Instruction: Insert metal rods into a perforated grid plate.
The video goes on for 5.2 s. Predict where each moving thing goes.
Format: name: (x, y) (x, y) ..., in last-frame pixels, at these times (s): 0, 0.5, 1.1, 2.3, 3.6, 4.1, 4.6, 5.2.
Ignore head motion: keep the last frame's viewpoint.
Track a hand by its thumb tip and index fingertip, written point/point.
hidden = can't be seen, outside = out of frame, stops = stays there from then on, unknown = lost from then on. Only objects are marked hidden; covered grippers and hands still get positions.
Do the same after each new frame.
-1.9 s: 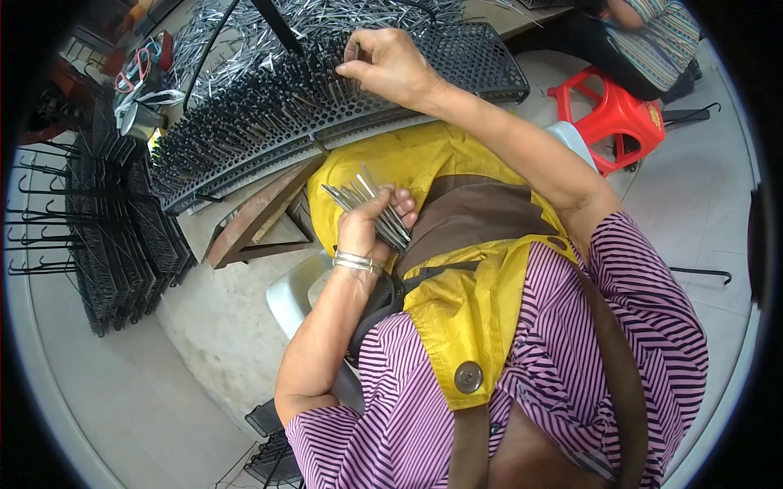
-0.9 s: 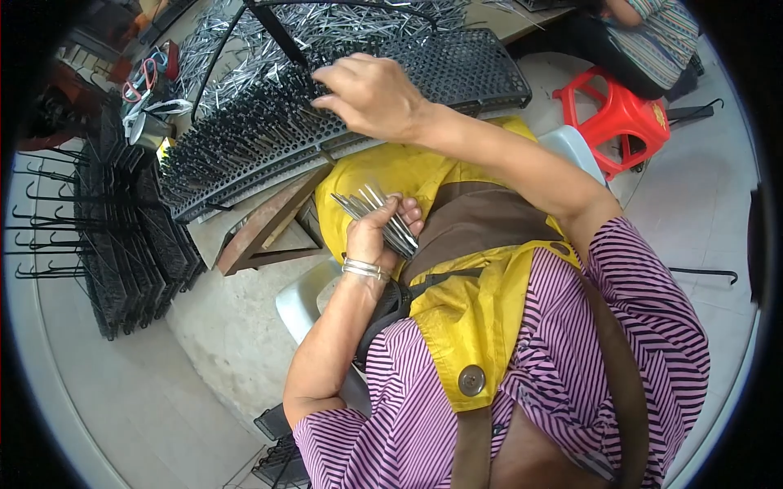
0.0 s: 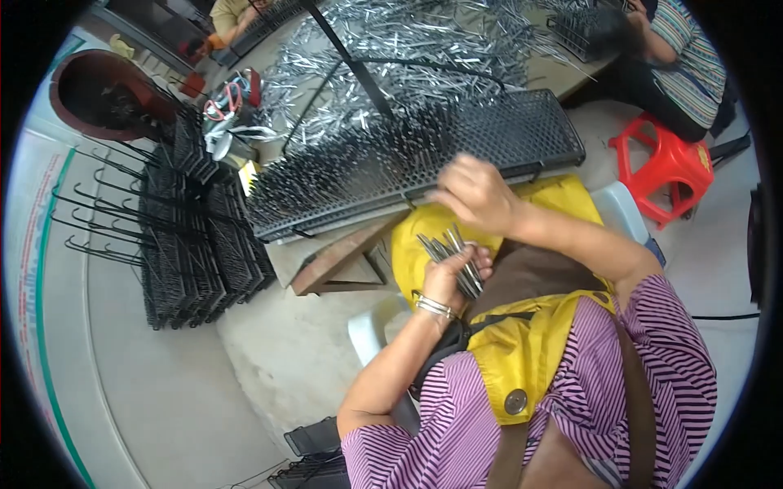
small bunch of metal rods: hidden (474, 246) (478, 204) (410, 163) hidden hidden hidden hidden
small bunch of metal rods: hidden hidden hidden hidden (474, 160) (441, 152) (413, 158) hidden
right hand: (436, 197)/(447, 189) (466, 233)/(472, 240) (484, 175)/(481, 175) (399, 152)/(414, 147) (470, 143)/(468, 148) (433, 134)/(432, 134) (407, 149)/(415, 142) (406, 151)/(408, 144)

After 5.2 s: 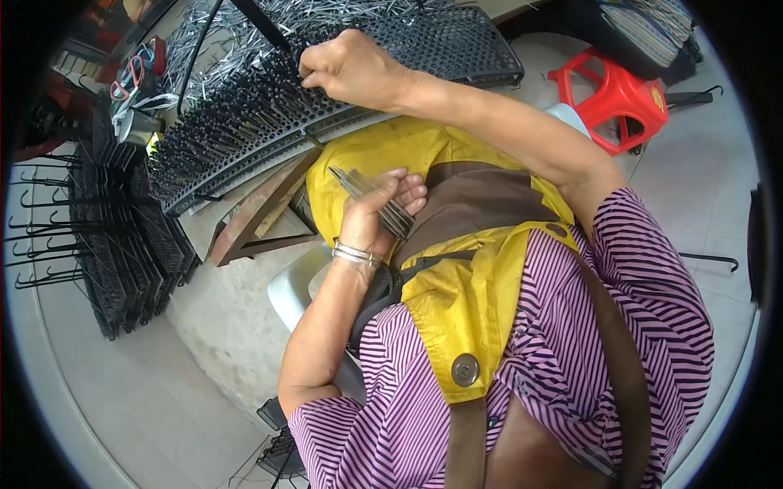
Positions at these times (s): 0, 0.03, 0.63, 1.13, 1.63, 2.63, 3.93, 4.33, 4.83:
small bunch of metal rods: hidden hidden hidden hidden (403, 179) (379, 51) (330, 69) (326, 86) hidden
left hand: (391, 179)/(402, 171) (391, 179)/(401, 171) (391, 180)/(402, 169) (403, 191)/(414, 173) (401, 187)/(408, 183) (379, 181)/(389, 176) unknown
right hand: (304, 81)/(306, 73) (303, 82)/(305, 74) (319, 80)/(320, 75) (375, 182)/(378, 177) (391, 162)/(397, 158) (383, 30)/(382, 27) (331, 57)/(334, 49) (316, 76)/(334, 67) (382, 177)/(394, 188)

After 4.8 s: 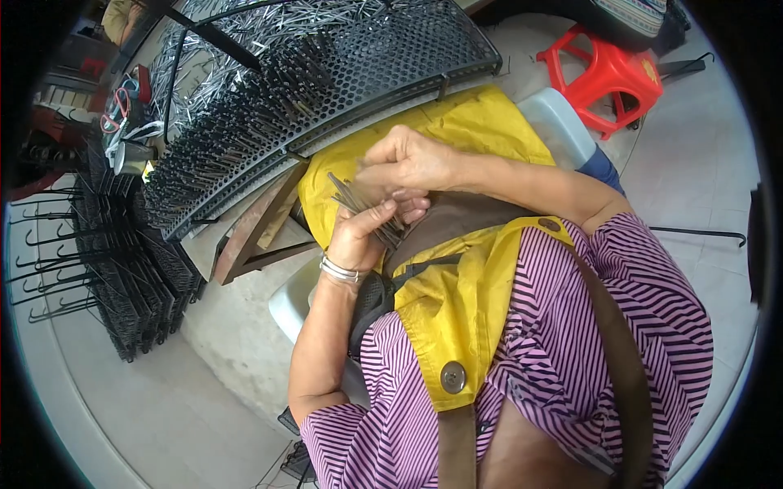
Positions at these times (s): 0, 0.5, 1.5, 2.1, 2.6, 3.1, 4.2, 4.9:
small bunch of metal rods: hidden (388, 181) (385, 173) (344, 61) (343, 60) (323, 79) hidden hidden
right hand: (364, 188)/(378, 197) (373, 175)/(373, 170) (372, 167)/(376, 168) (339, 51)/(336, 47) (341, 49)/(337, 47) (318, 78)/(315, 76) (308, 101)/(311, 99) (352, 188)/(343, 177)

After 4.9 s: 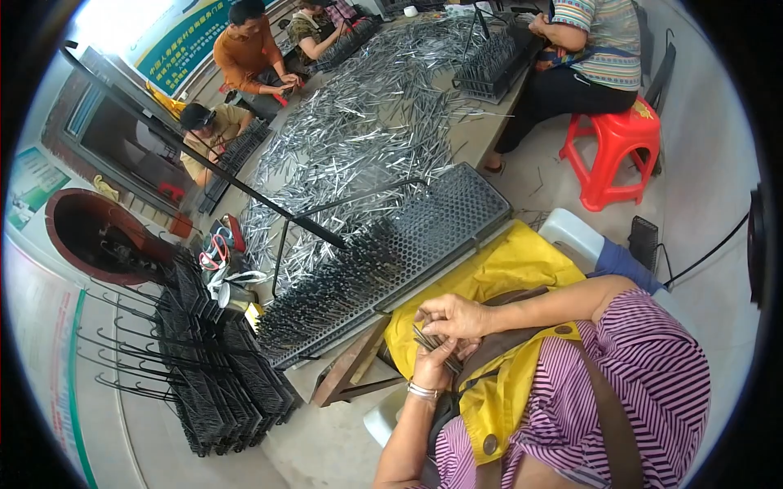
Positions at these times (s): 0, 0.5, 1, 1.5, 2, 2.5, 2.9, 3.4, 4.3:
bundle of metal rods: (437, 348) (443, 351) (435, 346) (422, 347) (424, 345) (424, 344) (414, 346) stops
small bunch of metal rods: hidden hidden (445, 331) (439, 305) (441, 307) (443, 312) (437, 288) (420, 244) (410, 256)
left hand: (453, 338)/(450, 320) (460, 334)/(463, 331) (448, 330)/(459, 319) (438, 330)/(446, 329) (444, 331)/(455, 340) (445, 336)/(453, 345) (419, 328)/(437, 323) stops
right hand: (425, 332)/(418, 324) (429, 335)/(420, 328) (435, 318)/(436, 315) (431, 284)/(430, 282) (434, 292)/(432, 286) (440, 297)/(435, 297) (438, 266)/(434, 266) (423, 229)/(420, 225) (414, 250)/(410, 247)

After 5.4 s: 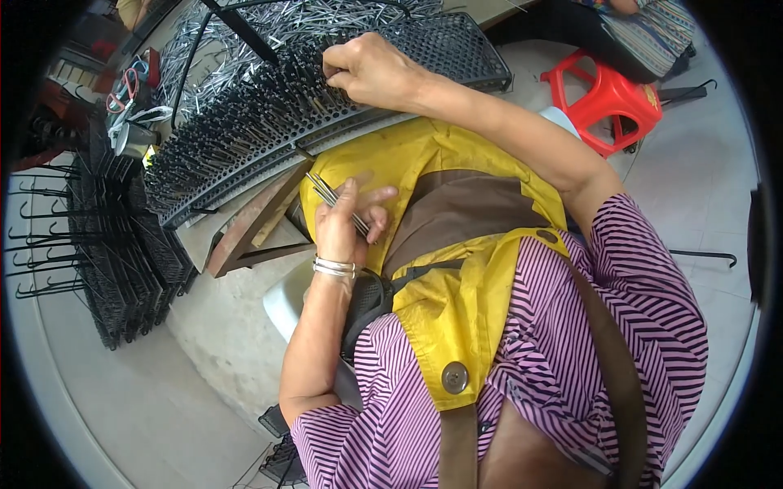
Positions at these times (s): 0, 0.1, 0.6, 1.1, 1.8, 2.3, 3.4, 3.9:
bundle of metal rods: (338, 203) (340, 204) (366, 210) (378, 211) (369, 200) (415, 168) (414, 131) (416, 131)
small bunch of metal rods: hidden hidden hidden hidden (403, 73) (387, 10) (356, 18) hidden
left hand: (348, 180)/(368, 175) (349, 179)/(370, 176) (380, 188)/(397, 177) (397, 200)/(413, 189) (389, 184)/(405, 184) (425, 175)/(435, 167) (424, 137)/(435, 129) (422, 135)/(435, 126)
right hand: (332, 78)/(333, 74) (332, 75)/(334, 69) (348, 78)/(353, 69) (362, 183)/(363, 171) (409, 45)/(407, 47) outside/(392, 0) (355, 24)/(356, 19) (353, 35)/(360, 38)

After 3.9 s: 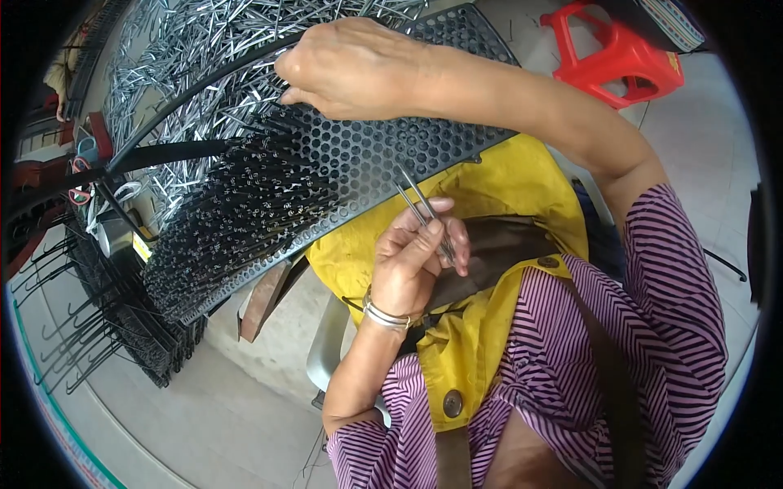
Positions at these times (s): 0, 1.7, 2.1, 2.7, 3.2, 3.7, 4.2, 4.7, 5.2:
bundle of metal rods: (425, 216) (306, 85) hidden hidden hidden hidden hidden hidden hidden
left hand: (433, 226)/(448, 202) (427, 222)/(445, 197) (424, 222)/(443, 199) (449, 210)/(461, 164) outside outside outside outside outside
right hand: (313, 84)/(324, 83) (298, 95)/(305, 85) (279, 106)/(306, 94) outside outside outside stops

